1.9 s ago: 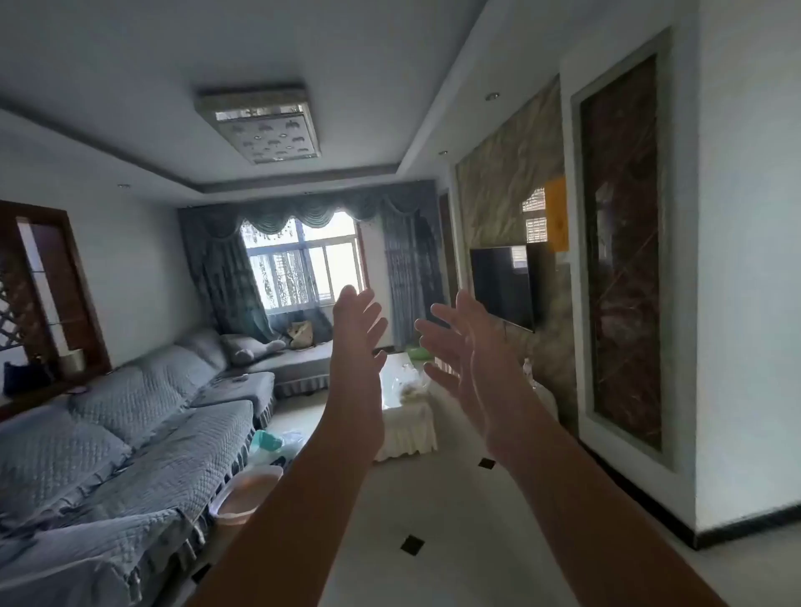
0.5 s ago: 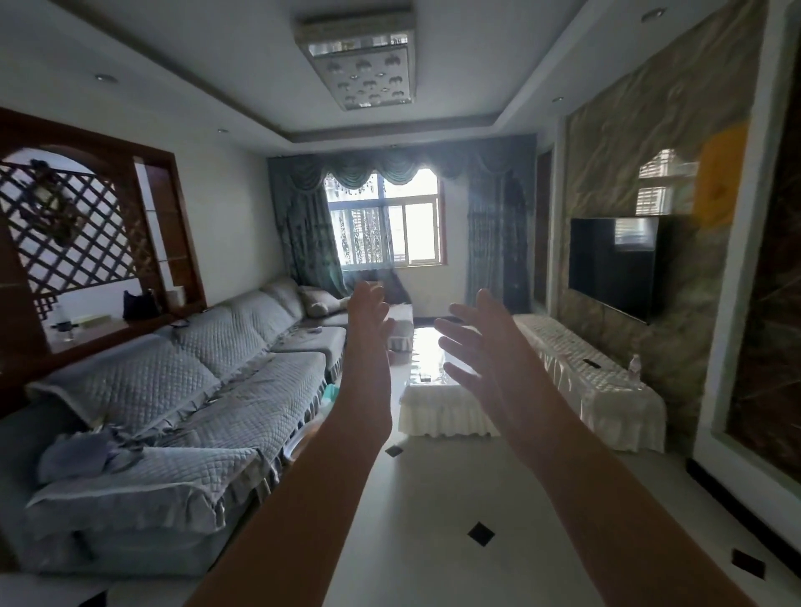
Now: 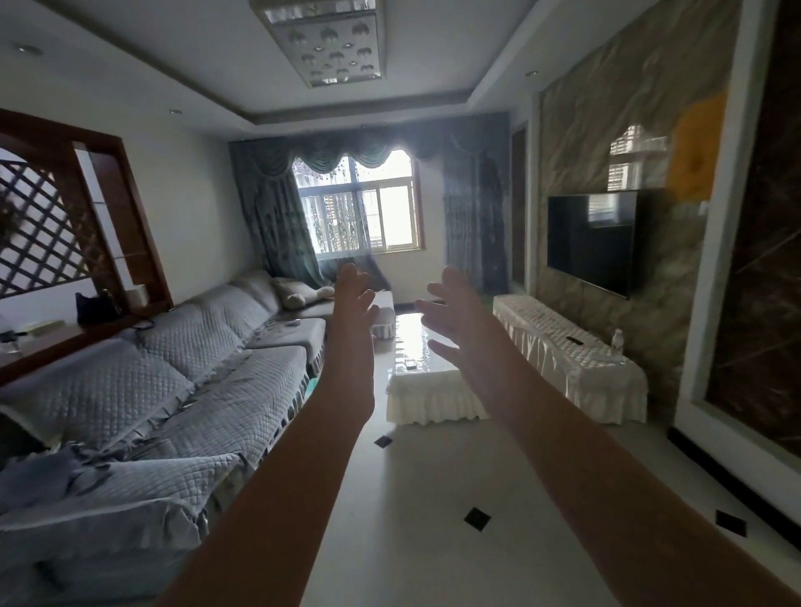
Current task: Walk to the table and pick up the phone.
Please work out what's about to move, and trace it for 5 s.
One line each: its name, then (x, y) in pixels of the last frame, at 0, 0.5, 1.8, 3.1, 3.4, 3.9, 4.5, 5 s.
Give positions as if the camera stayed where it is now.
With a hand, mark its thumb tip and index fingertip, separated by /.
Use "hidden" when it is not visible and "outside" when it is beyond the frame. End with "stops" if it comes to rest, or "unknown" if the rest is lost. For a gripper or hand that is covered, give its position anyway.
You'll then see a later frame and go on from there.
left hand: (351, 270)/(373, 267) (390, 252)/(400, 257) (367, 287)/(375, 287) (362, 259)/(367, 260) (359, 255)/(365, 256) (348, 258)/(352, 260) (331, 257)/(334, 258) (326, 252)/(332, 253)
right hand: (443, 278)/(430, 280) (451, 252)/(436, 260) (397, 278)/(393, 285) (379, 258)/(374, 261) (373, 257)/(369, 259) (363, 258)/(358, 259) (345, 256)/(340, 260) (338, 252)/(335, 253)

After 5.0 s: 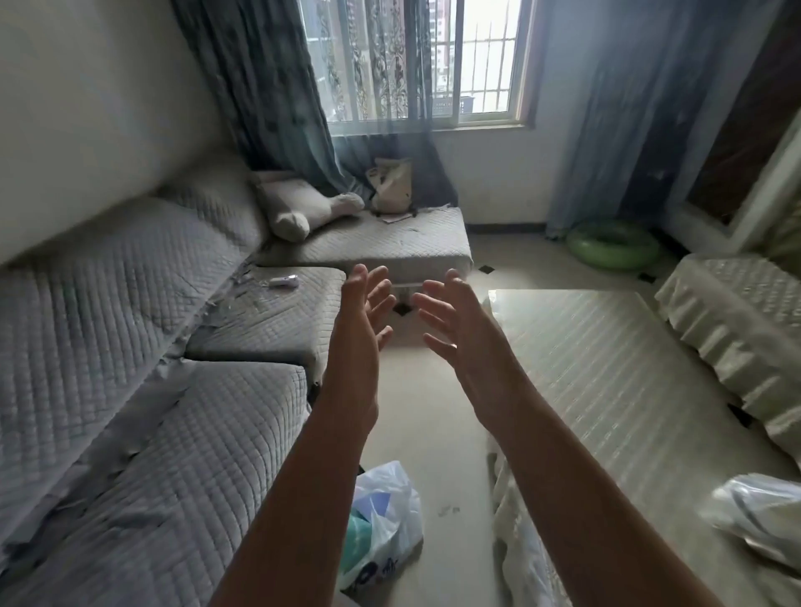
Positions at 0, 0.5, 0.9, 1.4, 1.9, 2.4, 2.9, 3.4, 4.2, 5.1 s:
black smartphone: (585, 554) (585, 554) (585, 554) (585, 554) (585, 554) (585, 554) (585, 554) (585, 554) (597, 569) (628, 482)
left hand: (357, 268)/(391, 262) (445, 208)/(466, 213) (488, 174)/(505, 180) (603, 184)/(627, 198) (688, 263)/(711, 287) (672, 384)/(680, 413) (609, 467)/(609, 486) (612, 511)/(609, 516) (602, 568)/(614, 559) (643, 465)/(638, 478)
right hand: (444, 277)/(418, 279) (503, 216)/(481, 223) (533, 185)/(513, 193) (644, 188)/(634, 203) (728, 288)/(724, 301) (692, 413)/(681, 423) (642, 506)/(632, 510) (638, 539)/(623, 533) (661, 561)/(649, 556) (680, 494)/(668, 493)

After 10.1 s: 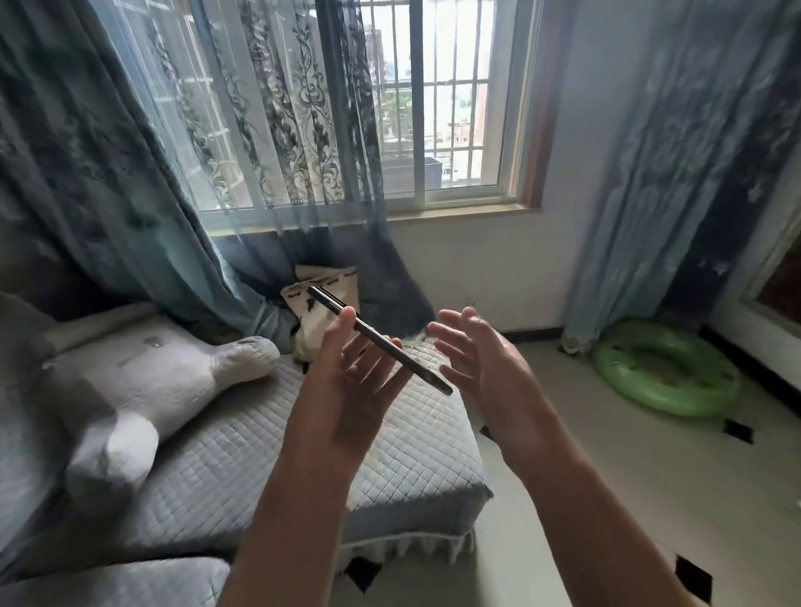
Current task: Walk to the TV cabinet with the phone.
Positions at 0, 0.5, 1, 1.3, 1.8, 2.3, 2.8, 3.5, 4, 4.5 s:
black smartphone: (380, 340) (419, 223) (488, 169) (563, 177) (686, 176) (782, 175) outside outside outside outside
left hand: (362, 311)/(375, 324) (410, 196)/(418, 215) (478, 147)/(492, 164) (553, 155)/(566, 177) (687, 156)/(699, 175) (787, 147)/(799, 175) outside outside outside outside
right hand: (461, 313)/(435, 312) (492, 209)/(470, 215) (547, 157)/(535, 164) (631, 167)/(620, 170) (763, 175)/(746, 182) outside outside outside outside outside

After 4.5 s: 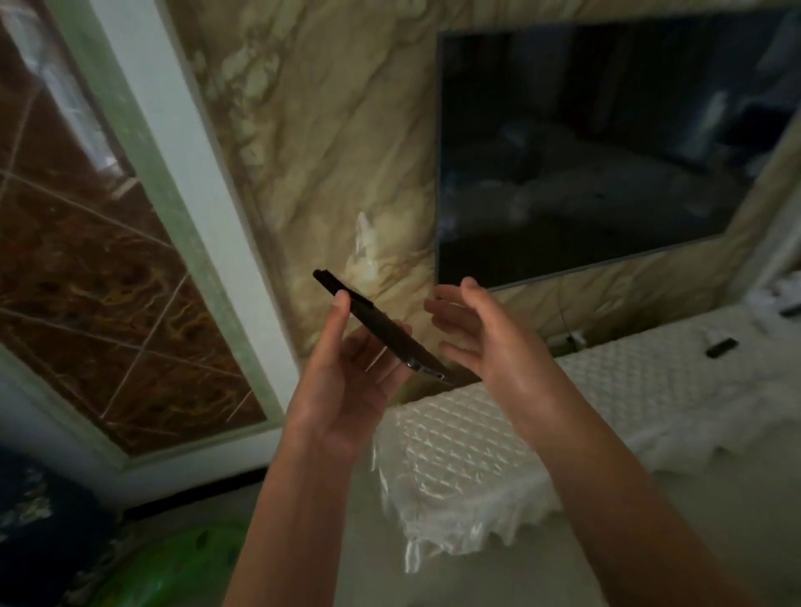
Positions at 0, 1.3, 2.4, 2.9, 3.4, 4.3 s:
black smartphone: (383, 328) (655, 247) (691, 224) (682, 226) (670, 267) (610, 391)
left hand: (354, 294)/(396, 314) (648, 219)/(660, 241) (695, 206)/(694, 225) (689, 208)/(683, 227) (671, 253)/(662, 263) (619, 382)/(595, 390)
right hand: (459, 282)/(431, 286) (767, 234)/(732, 235) (761, 211)/(737, 221) (729, 208)/(708, 216) (704, 239)/(691, 239) (624, 348)/(613, 358)

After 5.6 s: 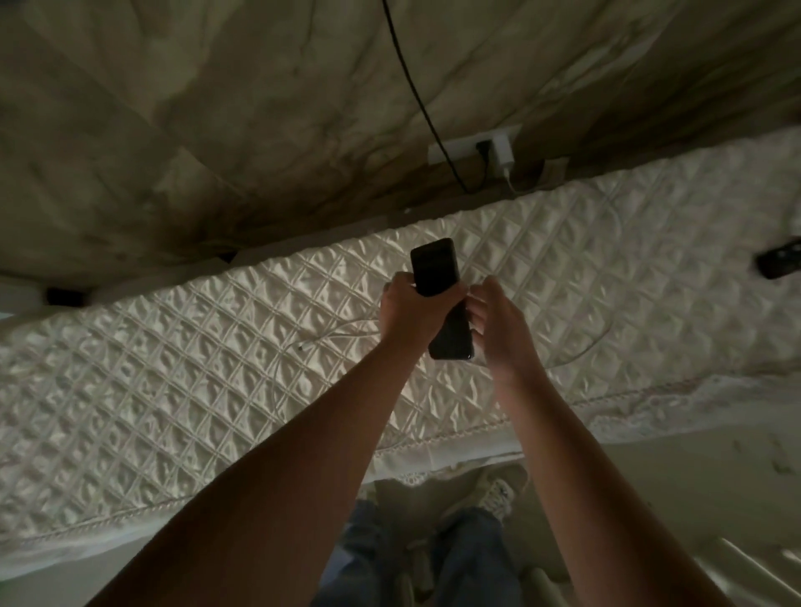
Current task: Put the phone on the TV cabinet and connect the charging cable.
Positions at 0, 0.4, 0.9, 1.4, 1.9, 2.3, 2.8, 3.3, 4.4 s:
black smartphone: (442, 299) (496, 278) (478, 271) (457, 271) (454, 271) (455, 269) (456, 273) stops
left hand: (464, 283)/(425, 283) (498, 263)/(496, 275) (469, 257)/(475, 267) (440, 279)/(441, 271) (439, 286)/(435, 273) (442, 287)/(431, 269) (446, 291)/(429, 244) (445, 290)/(430, 242) (277, 313)/(305, 313)
right hand: (481, 281)/(453, 292) (527, 268)/(484, 280) (498, 299)/(494, 284) (478, 300)/(466, 290) (477, 297)/(466, 292) (475, 297)/(470, 274) (480, 303)/(477, 273) (472, 311)/(477, 273) (355, 320)/(371, 297)

